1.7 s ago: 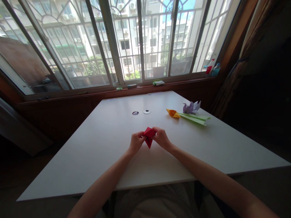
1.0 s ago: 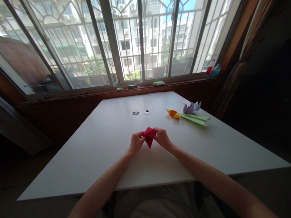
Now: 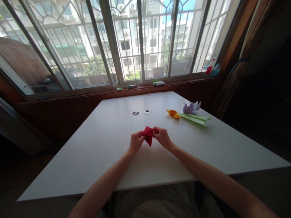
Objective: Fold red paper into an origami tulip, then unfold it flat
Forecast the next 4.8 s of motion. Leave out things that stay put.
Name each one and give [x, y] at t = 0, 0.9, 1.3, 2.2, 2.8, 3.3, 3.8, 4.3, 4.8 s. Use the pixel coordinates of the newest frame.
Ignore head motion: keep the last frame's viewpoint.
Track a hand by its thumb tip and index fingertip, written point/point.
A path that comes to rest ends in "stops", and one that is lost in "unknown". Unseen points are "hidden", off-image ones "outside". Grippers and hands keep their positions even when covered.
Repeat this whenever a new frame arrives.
red origami paper: [148, 135] [148, 136] [149, 136] [146, 133] [146, 134] [143, 131] stops
left hand: [146, 135]/[149, 135] [146, 135]/[148, 134] [147, 135]/[148, 137] [144, 132]/[148, 132] [149, 134]/[150, 134] [146, 132]/[144, 130] [146, 132]/[144, 129] stops
right hand: [151, 133]/[151, 134] [151, 134]/[151, 135] [151, 135]/[153, 137] [152, 132]/[151, 130] [151, 133]/[151, 133] [148, 138]/[146, 136] [151, 137]/[148, 137] [148, 139]/[145, 138] [147, 139]/[145, 137]

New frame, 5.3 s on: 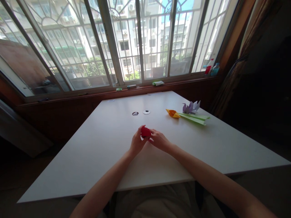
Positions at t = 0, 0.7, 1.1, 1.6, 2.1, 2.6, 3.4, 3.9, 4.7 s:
red origami paper: [145, 133] [145, 132] [140, 129] [140, 129] [145, 136] [146, 138] [149, 133] [148, 133] [145, 132]
left hand: [148, 137]/[146, 126] [148, 136]/[146, 126] [142, 128]/[140, 127] [140, 127]/[141, 128] [145, 131]/[148, 133] [146, 132]/[148, 137] [146, 131]/[148, 132] [146, 130]/[144, 136] [147, 131]/[148, 133]
right hand: [149, 139]/[144, 136] [148, 139]/[144, 135] [148, 137]/[145, 130] [148, 133]/[147, 129] [149, 132]/[149, 123] [148, 134]/[147, 124] [152, 130]/[152, 122] [149, 135]/[147, 127] [151, 132]/[147, 129]

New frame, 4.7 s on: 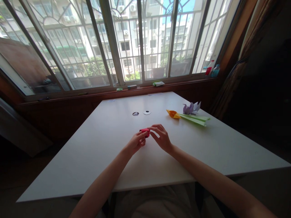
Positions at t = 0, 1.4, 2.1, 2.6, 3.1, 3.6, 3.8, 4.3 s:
red origami paper: [145, 132] [142, 133] [139, 134] [139, 134] [142, 132] [142, 132] [140, 133] [138, 134]
right hand: [151, 132]/[147, 129] [150, 133]/[148, 133] [151, 135]/[151, 138] [151, 135]/[152, 138] [153, 133]/[154, 136] [153, 133]/[154, 136] [152, 134]/[153, 137] [151, 135]/[152, 139]

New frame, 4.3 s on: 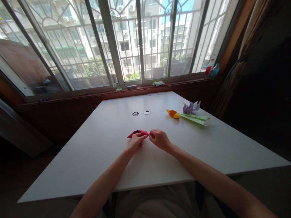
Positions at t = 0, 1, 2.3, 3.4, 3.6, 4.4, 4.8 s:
red origami paper: [138, 134] [142, 132] [141, 139] [144, 132] [145, 130] [139, 132] [138, 133]
left hand: [148, 135]/[147, 136] [145, 134]/[146, 134] [141, 132]/[138, 124] [140, 130]/[140, 128] [143, 129]/[144, 130] [147, 133]/[147, 135] [147, 134]/[146, 136]
right hand: [151, 135]/[152, 138] [153, 133]/[154, 136] [149, 131]/[148, 131] [153, 128]/[152, 129] [154, 128]/[152, 129] [150, 134]/[148, 134] [149, 134]/[149, 136]

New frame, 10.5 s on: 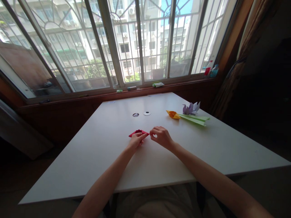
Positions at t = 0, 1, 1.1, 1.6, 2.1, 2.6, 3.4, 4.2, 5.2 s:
red origami paper: [139, 133] [138, 134] [138, 134] [138, 133] [139, 133] [139, 133] [144, 132] [146, 134] [147, 137]
left hand: [147, 134]/[146, 137] [147, 134]/[148, 136] [147, 134]/[148, 136] [147, 134]/[147, 134] [146, 133]/[147, 134] [146, 133]/[146, 135] [142, 132]/[142, 127] [144, 133]/[147, 134] [146, 135]/[147, 132]
right hand: [152, 134]/[151, 136] [149, 133]/[150, 133] [149, 133]/[149, 133] [150, 133]/[149, 134] [150, 132]/[150, 134] [150, 132]/[150, 134] [153, 128]/[152, 129] [150, 133]/[152, 139] [150, 134]/[150, 137]

